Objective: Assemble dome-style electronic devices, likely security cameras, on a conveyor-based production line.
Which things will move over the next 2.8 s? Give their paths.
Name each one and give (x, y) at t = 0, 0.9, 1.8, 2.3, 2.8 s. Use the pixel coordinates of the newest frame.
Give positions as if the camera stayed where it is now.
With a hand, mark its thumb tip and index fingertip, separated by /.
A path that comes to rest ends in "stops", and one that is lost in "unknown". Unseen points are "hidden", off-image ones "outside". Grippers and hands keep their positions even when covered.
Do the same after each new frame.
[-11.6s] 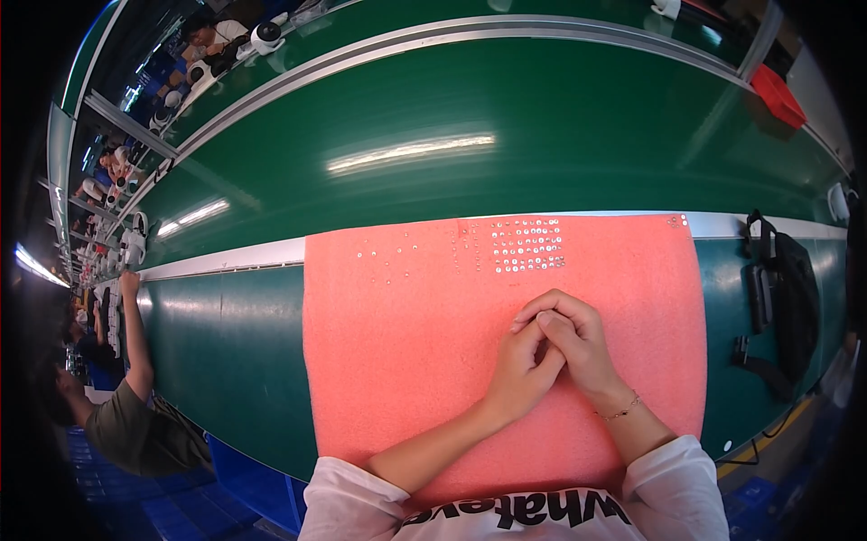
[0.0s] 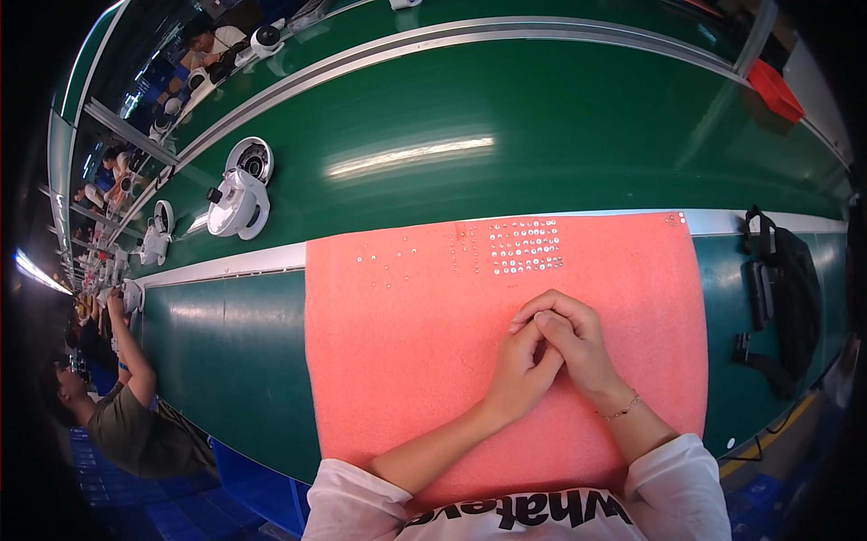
open white dome camera with wired cover: (240, 197) (240, 197) (240, 197) (276, 176) (440, 199)
left hand: (562, 336)/(564, 334) (560, 335)/(564, 334) (335, 214)/(324, 222) (271, 199)/(260, 203) (353, 182)/(394, 177)
right hand: (541, 322)/(522, 323) (541, 322)/(521, 322) (519, 321)/(495, 306) (512, 328)/(492, 326) (612, 278)/(593, 265)

